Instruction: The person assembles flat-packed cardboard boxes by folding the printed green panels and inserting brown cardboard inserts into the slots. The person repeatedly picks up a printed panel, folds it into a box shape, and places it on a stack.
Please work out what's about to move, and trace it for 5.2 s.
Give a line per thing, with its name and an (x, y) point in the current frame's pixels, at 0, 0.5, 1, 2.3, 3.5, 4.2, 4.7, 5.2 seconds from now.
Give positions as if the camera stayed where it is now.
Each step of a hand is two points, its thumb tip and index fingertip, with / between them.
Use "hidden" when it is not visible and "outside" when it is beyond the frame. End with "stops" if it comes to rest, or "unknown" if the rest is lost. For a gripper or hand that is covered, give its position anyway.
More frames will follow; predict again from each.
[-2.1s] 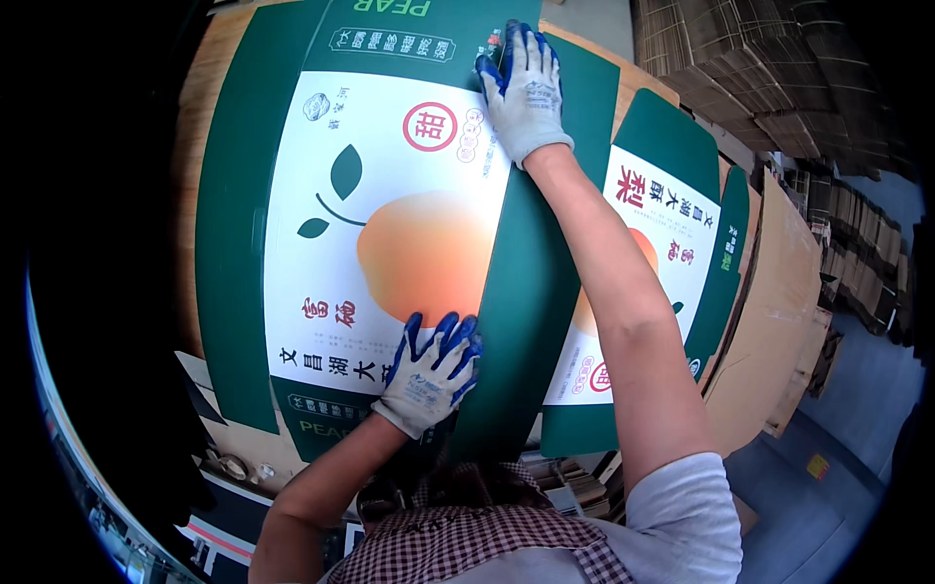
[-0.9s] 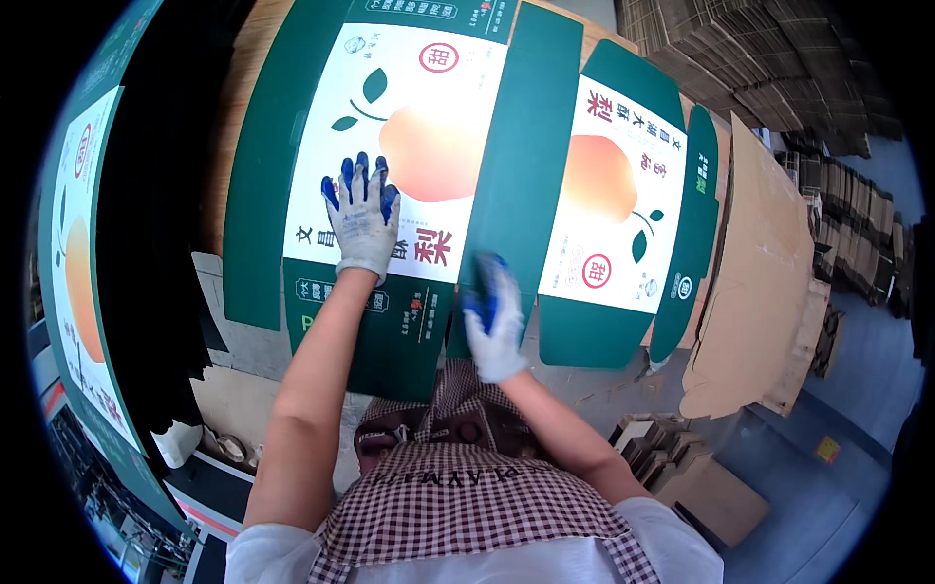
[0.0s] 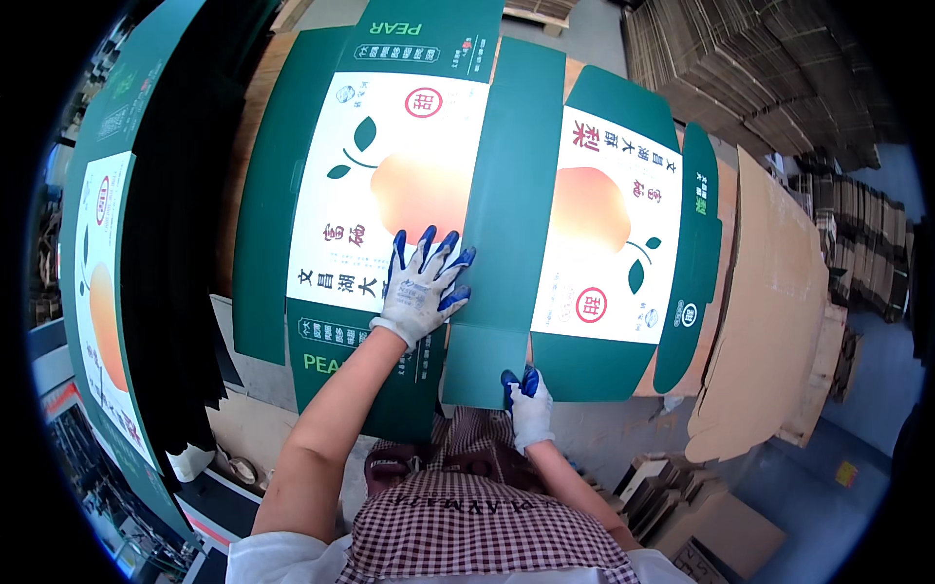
green PEAR printed box panel: (105, 292) (105, 292) (105, 292) (429, 226) (387, 184) (422, 216) stops
green box panel with rounded flaps and brown back: (765, 307) (765, 307) (765, 307) (765, 307) (793, 292) (803, 391) (861, 295) (897, 367)
left hand: (463, 297)/(470, 250) (475, 317)/(473, 268) (467, 401)/(467, 365) (327, 570)/(301, 535) (511, 373)/(495, 347) (794, 464)/(793, 413) unknown
right hand: (507, 382)/(515, 374) (513, 322)/(528, 283) (482, 299)/(494, 259) (591, 263)/(581, 258) (759, 386)/(761, 373) (720, 484)/(739, 450) (671, 357)/(680, 328) (689, 402)/(673, 376)

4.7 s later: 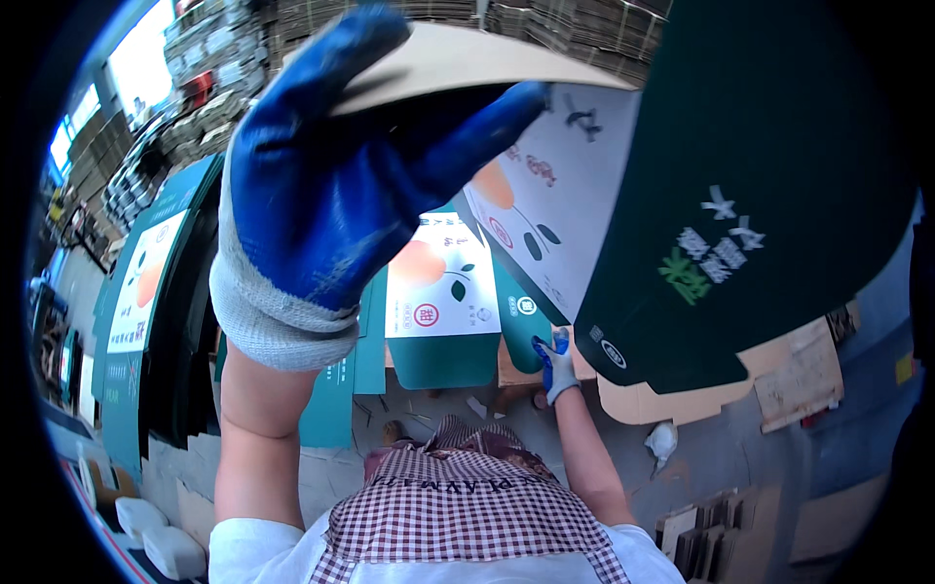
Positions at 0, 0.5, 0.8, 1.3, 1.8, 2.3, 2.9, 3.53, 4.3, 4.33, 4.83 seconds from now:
green PEAR printed box panel: (330, 374) (330, 374) (330, 374) (330, 374) (330, 374) (363, 202) (378, 189) (386, 169) (387, 191) (387, 192) (381, 209)
green box panel with rounded flaps and brown back: (562, 182) (584, 181) (593, 164) (477, 266) (454, 231) (491, 236) (515, 257) (522, 272) stops
left hand: (330, 47)/(411, 15) outside (344, 209)/(311, 164) (415, 374)/(411, 362) (392, 351)/(399, 330) (438, 276)/(442, 253) (435, 268)/(431, 244) (433, 221)/(435, 203) (439, 228)/(442, 213) (439, 228)/(442, 213) unknown
right hand: (540, 345)/(552, 330) (533, 346)/(521, 335) (533, 363)/(519, 349) (533, 396)/(509, 391) (453, 372)/(456, 363) (453, 358)/(460, 355) (451, 393)/(454, 376) (442, 393)/(447, 386) (448, 378)/(446, 374) stops

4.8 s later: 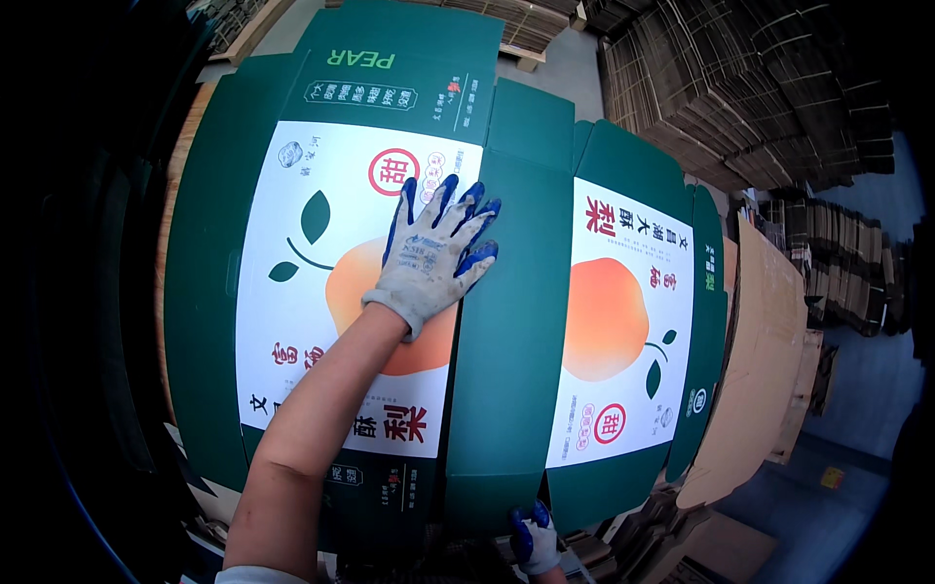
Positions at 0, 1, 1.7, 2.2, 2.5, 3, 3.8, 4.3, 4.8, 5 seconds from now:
green PEAR printed box panel: (347, 291) (344, 310) (345, 309) (347, 301) (360, 296) stops
right hand: (513, 523)/(506, 509) (506, 525)/(506, 523) (502, 515)/(497, 517) (499, 513)/(495, 517) (506, 528)/(516, 514) (495, 375)/(531, 333) (424, 211)/(452, 151) (414, 230)/(445, 165) (400, 495)/(387, 456) (419, 537)/(405, 500)

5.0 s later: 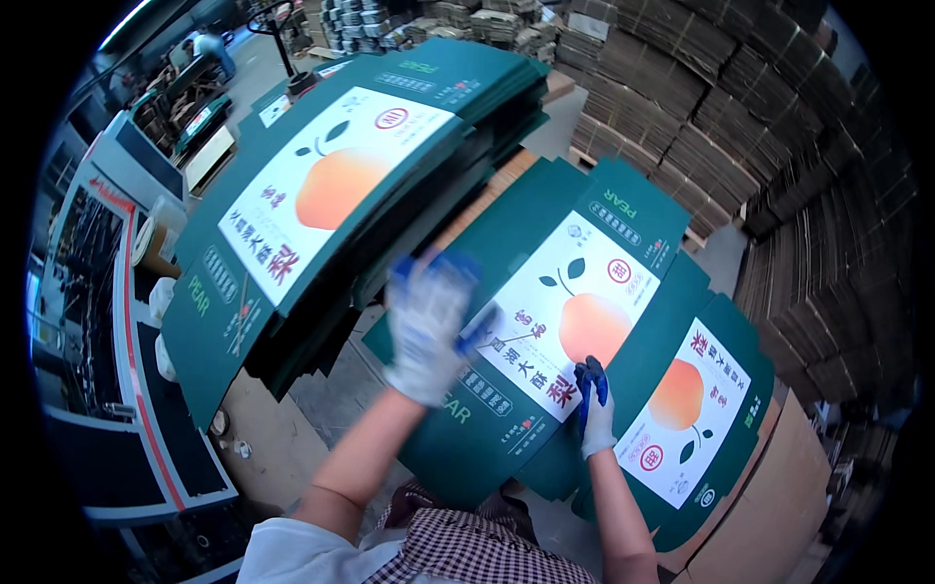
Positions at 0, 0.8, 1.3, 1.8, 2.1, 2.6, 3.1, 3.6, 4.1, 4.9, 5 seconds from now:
green PEAR printed box panel: (324, 187) (333, 213) (333, 225) (425, 293) (568, 337) (563, 294) (574, 269) (557, 302) stops
green box panel with rounded flaps and brown back: (767, 504) (767, 504) (767, 504) (767, 504) (767, 504) (767, 504) (762, 524) (753, 543) (728, 543) (855, 495) (865, 416)
left hand: (491, 319)/(464, 262) (304, 339)/(294, 293) (308, 418)/(275, 342) (470, 576)/(439, 558) (528, 556)/(505, 517) (573, 475)/(571, 429) (613, 448)/(615, 414) (657, 513)/(675, 484) (766, 567)/(760, 562) unknown
right hand: (587, 378)/(589, 361) (409, 364)/(399, 345) (468, 449)/(453, 435) (481, 515)/(491, 458) (608, 457)/(613, 442) (636, 402)/(645, 393) (700, 583)/outside outside outside (734, 552)/(738, 534) (735, 557)/(739, 540)

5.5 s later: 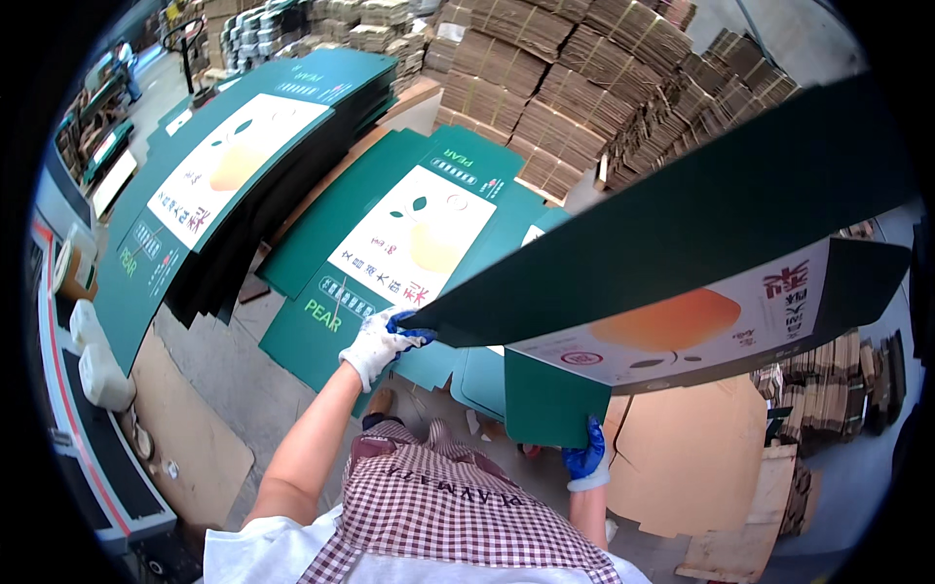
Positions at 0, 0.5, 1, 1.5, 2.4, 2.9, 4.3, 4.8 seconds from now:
green box panel with rounded flaps and brown back: (672, 324) (603, 291) (568, 281) (563, 288) (557, 299) (558, 309) (562, 309) (564, 316)
left hand: (425, 345)/(421, 317) (471, 375)/(468, 366) (458, 326)/(455, 316) (444, 264)/(448, 261) (497, 200)/(503, 188) (497, 202)/(501, 192) (492, 213)/(497, 201) (497, 216)/(501, 204)
right hand: (593, 420)/(583, 409) (628, 424)/(650, 417) (502, 351)/(487, 357) (483, 325)/(477, 325) (479, 330)/(476, 333) (472, 341)/(476, 341) (473, 320)/(473, 324) (470, 331)/(474, 334)

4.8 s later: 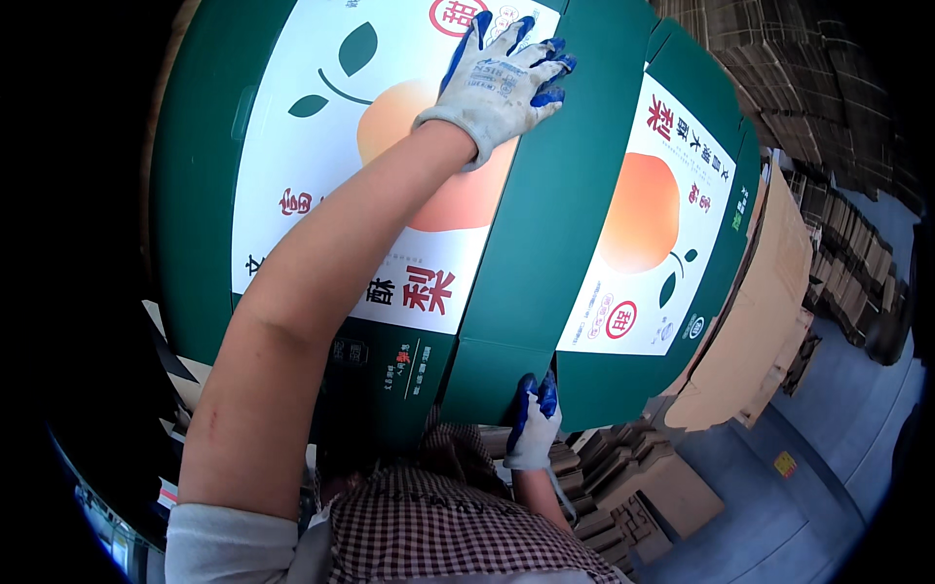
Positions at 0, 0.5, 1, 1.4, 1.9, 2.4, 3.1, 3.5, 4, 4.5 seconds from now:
green PEAR printed box panel: (373, 139) (372, 137) (373, 124) (407, 222) stops
green box panel with rounded flaps and brown back: (650, 222) (650, 221) (650, 223) (685, 183) stops
left hand: (566, 105)/(572, 62) (600, 115)/(603, 74) (555, 96)/(564, 56) (564, 91)/(572, 43) (624, 178)/(617, 117) (535, 469)/(536, 433) (565, 487)/(579, 454) (573, 469)/(580, 443) (414, 418)/(378, 379) (405, 422)/(372, 380)
right hand: (530, 387)/(535, 371) (526, 384)/(534, 364) (517, 401)/(535, 378) (553, 398)/(586, 358) (504, 333)/(561, 289) (503, 361)/(564, 311) (602, 24)/outside (492, 308)/(530, 245) (500, 363)/(535, 314) (437, 437)/(442, 407)

